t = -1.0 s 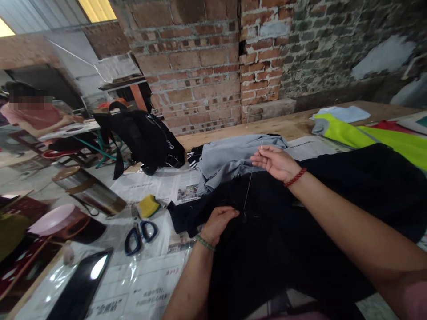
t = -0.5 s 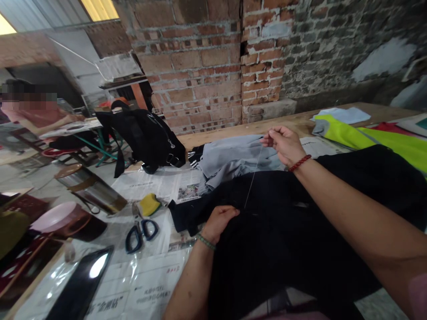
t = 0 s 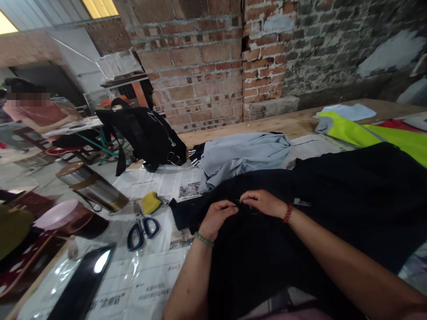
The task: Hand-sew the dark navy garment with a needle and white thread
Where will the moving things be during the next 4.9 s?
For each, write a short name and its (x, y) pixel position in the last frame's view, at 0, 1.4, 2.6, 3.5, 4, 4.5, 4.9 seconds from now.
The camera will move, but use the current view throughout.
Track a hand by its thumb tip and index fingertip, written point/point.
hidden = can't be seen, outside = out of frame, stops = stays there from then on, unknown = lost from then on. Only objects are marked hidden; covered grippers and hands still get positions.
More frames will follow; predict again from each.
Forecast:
needle with white thread: (240, 202) (242, 208) (245, 200) (238, 208) (243, 203) (255, 181) (256, 155)
right hand: (244, 202)/(240, 204) (245, 211)/(244, 214) (253, 197)/(250, 191) (242, 217)/(238, 215) (245, 202)/(244, 206) (254, 181)/(254, 184) (255, 157)/(256, 157)

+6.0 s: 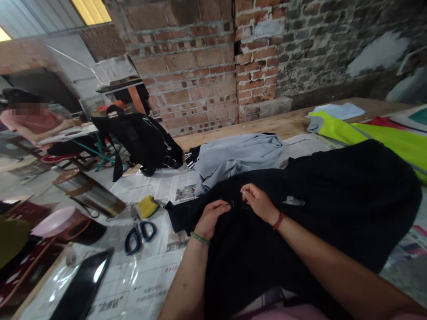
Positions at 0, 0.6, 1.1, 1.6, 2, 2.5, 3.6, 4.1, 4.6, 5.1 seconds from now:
needle with white thread: (242, 190) (249, 179) (264, 171) (258, 177) (261, 176) (265, 175) (383, 166) (292, 195) (238, 215) (238, 214)
dark navy garment: (290, 222) (297, 219) (298, 216) (295, 217) (296, 217) (294, 218) (296, 226) (295, 226) (290, 224) (290, 223)
left hand: (231, 207)/(230, 207) (232, 204)/(231, 205) (215, 219)/(209, 222) (204, 217)/(213, 212) (233, 214)/(234, 211) (231, 214)/(235, 214) (236, 211)/(235, 214) (231, 208)/(232, 210) (232, 210)/(233, 209) (234, 211)/(235, 210)
right hand: (244, 193)/(242, 193) (251, 184)/(248, 186) (265, 176)/(262, 180) (260, 182)/(256, 183) (263, 179)/(260, 180) (267, 179)/(264, 177) (369, 172)/(374, 168) (299, 198)/(294, 194) (241, 219)/(239, 226) (240, 217)/(241, 224)

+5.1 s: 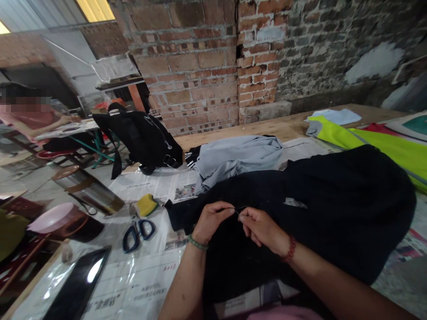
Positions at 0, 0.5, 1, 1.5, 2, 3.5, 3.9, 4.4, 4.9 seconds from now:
needle with white thread: (238, 213) (238, 209) (236, 205) (237, 195) (233, 156) (232, 202) (232, 203) (233, 199) (231, 197)
right hand: (240, 216)/(240, 223) (246, 214)/(240, 207) (234, 201)/(233, 203) (236, 188)/(239, 192) (233, 156)/(232, 156) (239, 197)/(231, 204) (237, 201)/(231, 205) (237, 204)/(231, 197) (241, 190)/(234, 189)

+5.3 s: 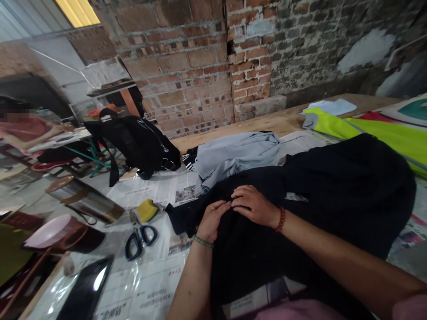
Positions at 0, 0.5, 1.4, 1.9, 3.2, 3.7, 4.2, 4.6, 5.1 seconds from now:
needle with white thread: (231, 203) (231, 202) (228, 204) (233, 179) (242, 115) (235, 197) (234, 214) (231, 213) (234, 210)
left hand: (232, 204)/(232, 206) (233, 204)/(232, 208) (233, 204)/(231, 208) (233, 205)/(231, 208) (229, 205)/(230, 208) (224, 211)/(223, 209) (228, 213)/(226, 210) (229, 213)/(228, 210) (233, 213)/(235, 213)
right hand: (235, 209)/(232, 207) (235, 208)/(232, 208) (234, 210)/(230, 213) (233, 180)/(231, 176) (241, 120)/(241, 119) (238, 204)/(236, 206) (239, 218)/(236, 224) (236, 218)/(235, 224) (236, 214)/(233, 217)

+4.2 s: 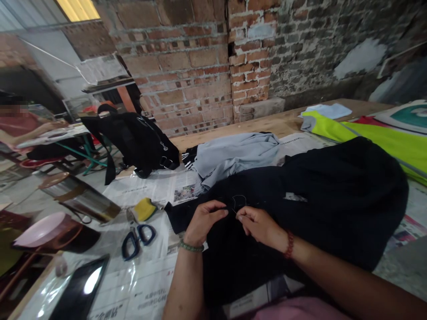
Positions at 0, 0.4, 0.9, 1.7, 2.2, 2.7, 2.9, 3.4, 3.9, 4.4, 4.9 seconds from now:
needle with white thread: (235, 212) (232, 212) (235, 209) (231, 205) (230, 196) (225, 204) (227, 205) (227, 208) (229, 197) stops
dark navy garment: (286, 219) (286, 218) (286, 218) (287, 217) (295, 216) (291, 218) (291, 217) (291, 218) (286, 215) stops
left hand: (229, 212)/(227, 209) (230, 212)/(229, 209) (234, 212)/(236, 212) (229, 208)/(231, 206) (228, 204)/(233, 200) (220, 213)/(224, 207) (222, 213)/(225, 207) (224, 215)/(229, 209) (226, 213)/(226, 211) stops
right hand: (239, 217)/(237, 223) (236, 217)/(236, 223) (237, 213)/(234, 216) (255, 197)/(247, 194) (239, 195)/(233, 189) (257, 203)/(247, 200) (250, 192)/(245, 191) (228, 205)/(225, 207) (226, 192)/(231, 197) (227, 192)/(229, 196) (229, 197)/(227, 200)

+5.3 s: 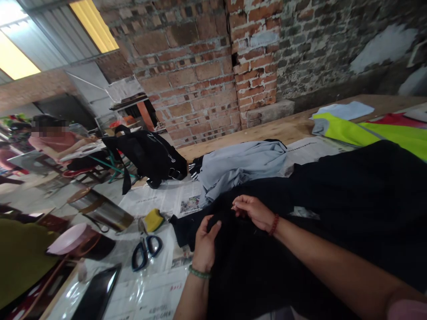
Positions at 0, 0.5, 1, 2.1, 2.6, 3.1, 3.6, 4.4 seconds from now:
needle with white thread: (233, 206) (238, 195) (238, 165) (229, 216) (231, 220) (230, 220) (229, 218) (226, 221)
left hand: (221, 223)/(218, 217) (219, 220)/(217, 213) (215, 220)/(213, 220) (220, 224)/(215, 221) (222, 223)/(217, 221) (225, 224)/(221, 222) stops
right hand: (234, 204)/(234, 206) (241, 192)/(241, 193) (239, 166)/(238, 165) (232, 216)/(229, 219) (236, 223)/(229, 227) (235, 225)/(229, 231) (236, 220)/(227, 215) (229, 226)/(226, 225)

